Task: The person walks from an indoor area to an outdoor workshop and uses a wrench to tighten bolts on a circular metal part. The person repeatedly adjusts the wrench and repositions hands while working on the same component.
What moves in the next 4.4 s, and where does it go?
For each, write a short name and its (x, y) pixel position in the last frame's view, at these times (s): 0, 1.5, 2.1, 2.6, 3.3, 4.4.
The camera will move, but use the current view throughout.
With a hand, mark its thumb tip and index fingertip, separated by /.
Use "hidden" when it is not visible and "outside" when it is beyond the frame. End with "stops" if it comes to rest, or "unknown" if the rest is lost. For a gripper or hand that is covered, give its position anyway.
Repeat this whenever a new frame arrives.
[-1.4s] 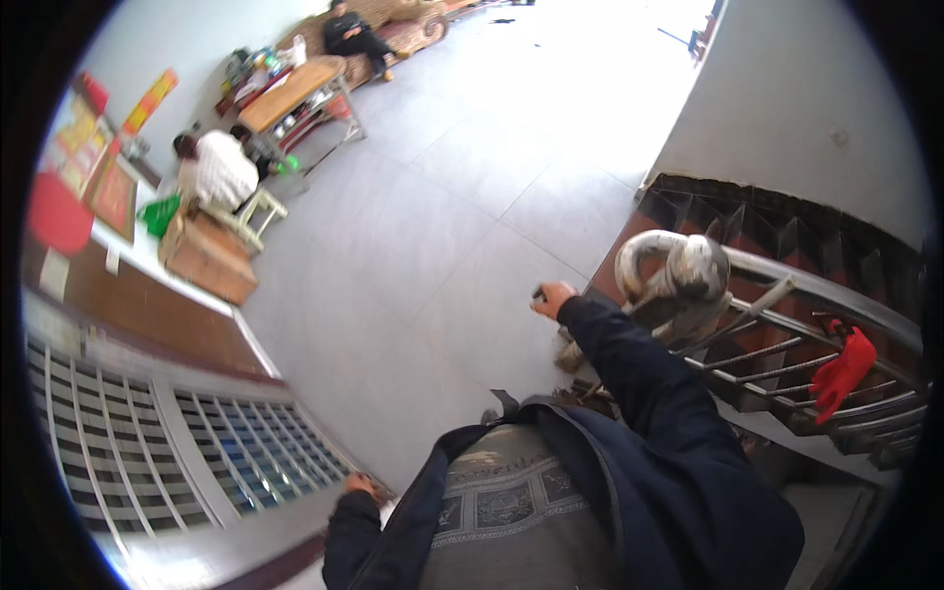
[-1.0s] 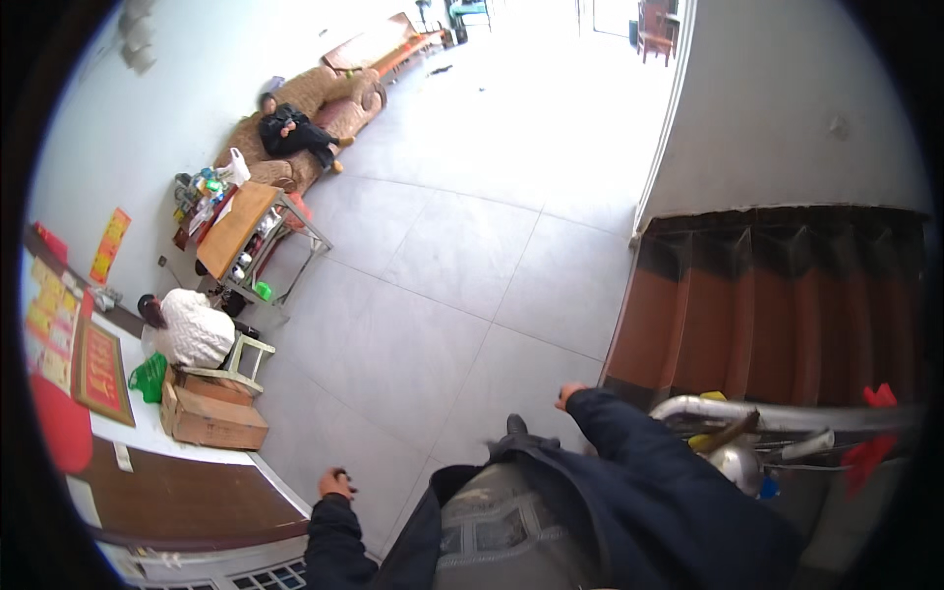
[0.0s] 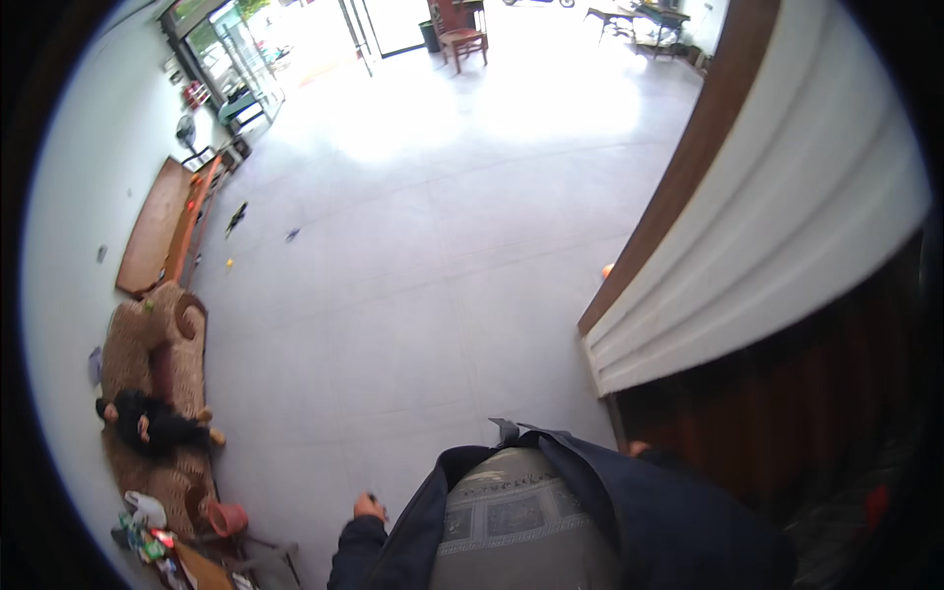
left hand: (369, 496)/(368, 495) (488, 81)/(485, 83) (524, 52)/(522, 54) (553, 35)/(554, 37) (578, 31)/(575, 33) (606, 17)/(604, 18)
right hand: (616, 457)/(624, 449) (598, 111)/(603, 117) (623, 71)/(626, 76) (629, 57)/(633, 61) (644, 19)/(646, 22) (653, 9)/(651, 8)

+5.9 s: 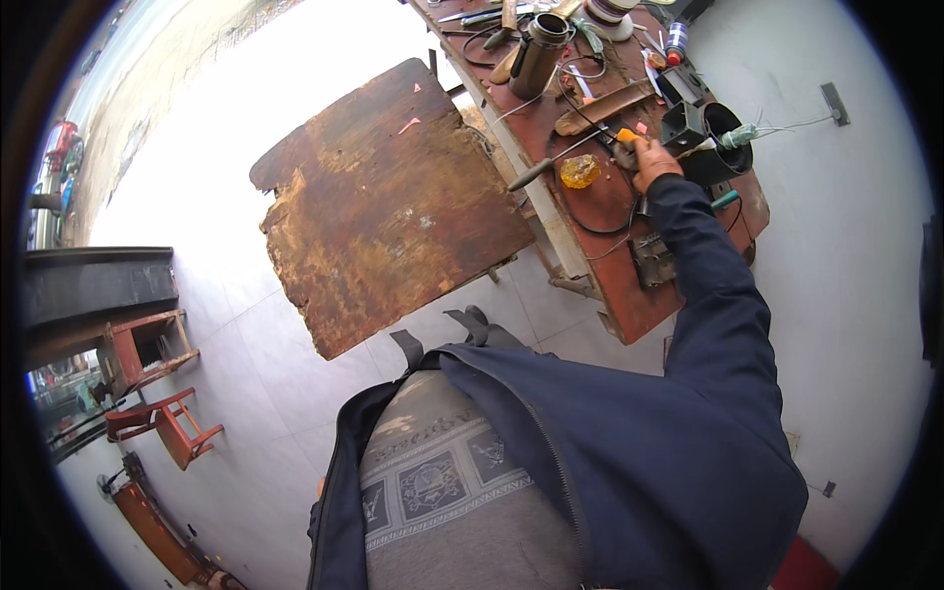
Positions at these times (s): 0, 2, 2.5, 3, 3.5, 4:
adjustable steel wrench: hidden (202, 171) (175, 141) (160, 121) (118, 152) (107, 158)
left hand: (344, 469)/(343, 471) (191, 397)/(196, 394) (143, 300)/(148, 297) (119, 253)/(123, 251) (103, 248)/(107, 247) (91, 258)/(92, 257)
right hand: (641, 172)/(634, 141) (205, 181)/(212, 168) (193, 158)/(203, 146) (159, 126)/(163, 117) (117, 153)/(120, 146) (106, 159)/(108, 153)

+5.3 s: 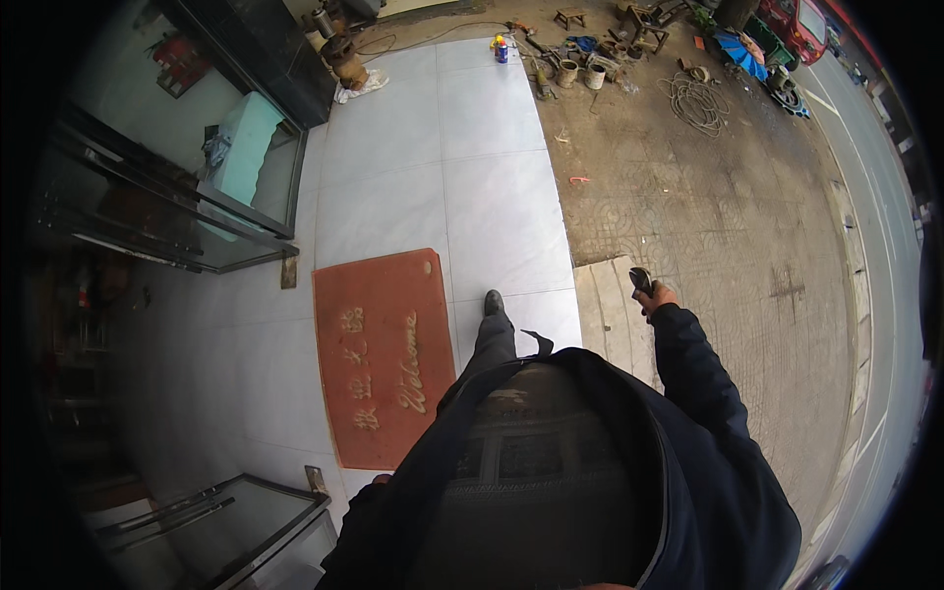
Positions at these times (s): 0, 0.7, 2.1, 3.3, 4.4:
adjustable steel wrench: (642, 282) (555, 44) outside hidden hidden
left hand: (393, 464)/(397, 465) (340, 196)/(346, 197) outside outside outside
right hand: (635, 297)/(648, 300) (552, 44)/(552, 51) outside outside/(573, 4) outside

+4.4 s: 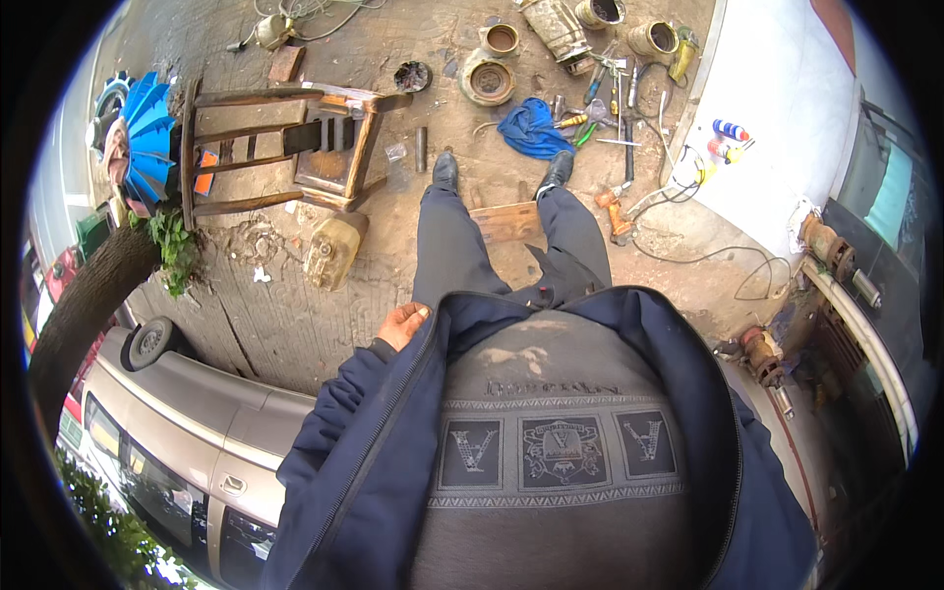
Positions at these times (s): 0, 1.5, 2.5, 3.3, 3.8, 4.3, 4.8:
round metal pump housing: (488, 80) (488, 80) (488, 80) (479, 57) stops
small metal bolt: hidden (515, 107) (532, 107) (512, 71) (499, 52) (494, 52) (490, 55)
left hand: (422, 307)/(429, 313) (520, 73)/(522, 67) (495, 45)/(485, 25) (455, 35)/(424, 29) (448, 46)/(421, 31) stops
right hand: (597, 308)/(600, 305) (528, 74)/(524, 67) (541, 81)/(544, 77) (524, 70)/(524, 65) (510, 45)/(510, 40) stops

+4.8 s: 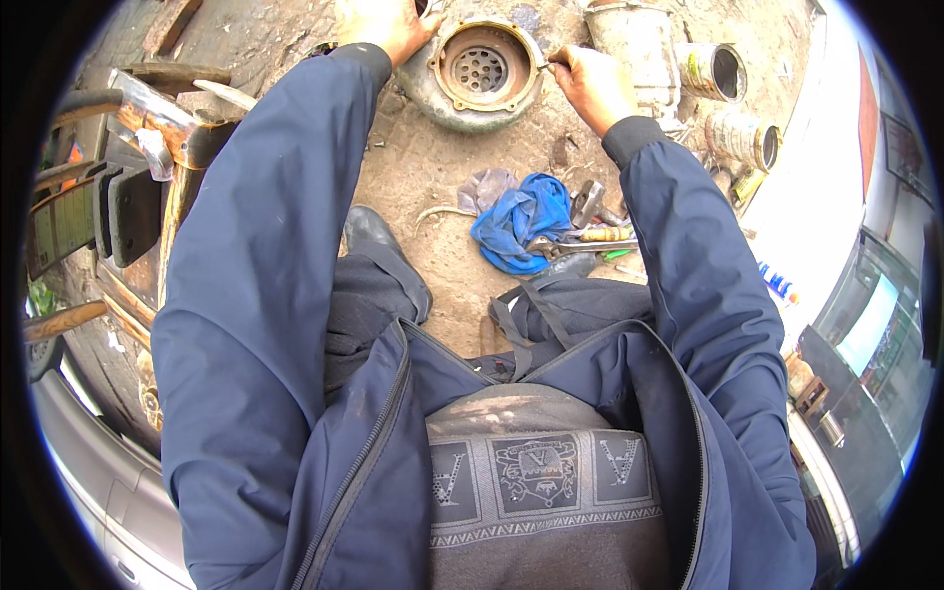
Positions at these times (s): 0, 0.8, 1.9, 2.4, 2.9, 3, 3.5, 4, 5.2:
adjustable steel wrench: (549, 248) (549, 248) (549, 248) (549, 248) (546, 248) (542, 247) (540, 243) (545, 248) (574, 237)
round metal pump housing: (482, 68) (475, 60) (476, 63) (477, 64) (482, 71) (483, 82) (484, 104) stops
small metal bolt: (541, 63) (535, 61) (538, 64) (536, 65) (531, 137) stops
left hand: (432, 13)/outside (537, 73)/(534, 54) (541, 74)/(543, 59) (543, 78)/(540, 58) (539, 102)/(521, 85) (531, 121)/(516, 101) (520, 141)/(504, 117) (525, 144)/(504, 130) (530, 145)/(528, 116)
right hand: (551, 68)/(553, 59) (545, 63)/(556, 67) (550, 66)/(558, 67) (558, 62)/(575, 62) (562, 231)/(565, 229) (557, 236)/(562, 234) (558, 235)/(558, 230) (568, 246)/(565, 237) (582, 253)/(588, 224)

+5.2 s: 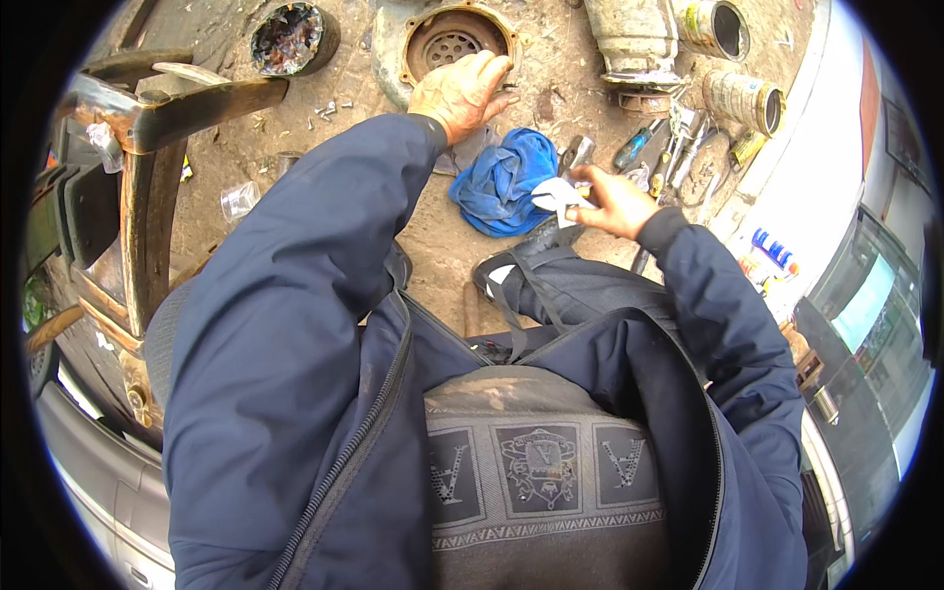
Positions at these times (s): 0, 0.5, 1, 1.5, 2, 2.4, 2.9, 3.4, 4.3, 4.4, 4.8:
adjustable steel wrench: (562, 196) (585, 102) (570, 69) (557, 69) (548, 66) (544, 62) (580, 59) (697, 239) (716, 402) (723, 405) (700, 418)
left hand: (512, 97)/(508, 66) (506, 92)/(506, 79) (505, 98)/(507, 83) (505, 101)/(510, 83) (504, 97)/(511, 82) (505, 97)/(509, 81) (506, 103)/(510, 69) (564, 146)/(647, 103) (629, 257)/(633, 207) (619, 270)/(660, 207) (591, 275)/(673, 231)
right hand: (572, 214)/(578, 183) (604, 132)/(581, 125) (587, 101)/(587, 86) (576, 98)/(578, 91) (576, 93)/(585, 81) (576, 88)/(580, 79) (601, 105)/(595, 105) (638, 185)/(643, 184) (652, 292)/(643, 268) (656, 291)/(647, 267) (646, 322)/(634, 292)

